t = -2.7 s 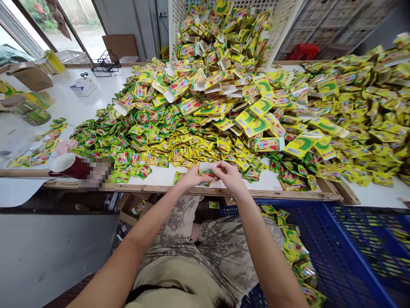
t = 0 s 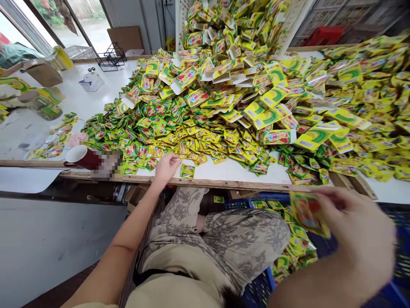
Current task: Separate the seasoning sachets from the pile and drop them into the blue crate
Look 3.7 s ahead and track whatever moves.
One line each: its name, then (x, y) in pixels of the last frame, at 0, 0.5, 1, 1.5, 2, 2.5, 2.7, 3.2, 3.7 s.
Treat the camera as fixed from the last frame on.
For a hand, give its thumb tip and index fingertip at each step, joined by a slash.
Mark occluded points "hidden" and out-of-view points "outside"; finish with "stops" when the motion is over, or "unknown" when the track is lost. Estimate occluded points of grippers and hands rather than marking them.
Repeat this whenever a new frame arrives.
small bunch of yellow and green sachets: (187, 171) (189, 167) (202, 160) (202, 166) (211, 172) (224, 167) (224, 166) (232, 157) (227, 163)
small yellow-green carton with red picture: (197, 98) (197, 98) (197, 98) (197, 98) (197, 98) (197, 98) (196, 97) (200, 162) (202, 167)
left hand: (184, 162)/(182, 160) (193, 169)/(187, 163) (192, 157)/(195, 160) (208, 173)/(201, 163) (205, 177)/(205, 168) (206, 126)/(204, 113) (196, 107)/(191, 91) (194, 168)/(195, 153) (198, 173)/(199, 160)
right hand: (312, 184)/(305, 179) (207, 162)/(209, 160) (208, 165)/(212, 166) (205, 173)/(210, 174) (205, 175)/(209, 172) (218, 169)/(221, 169) (218, 169)/(221, 169) (230, 157)/(232, 156) (220, 164)/(225, 163)

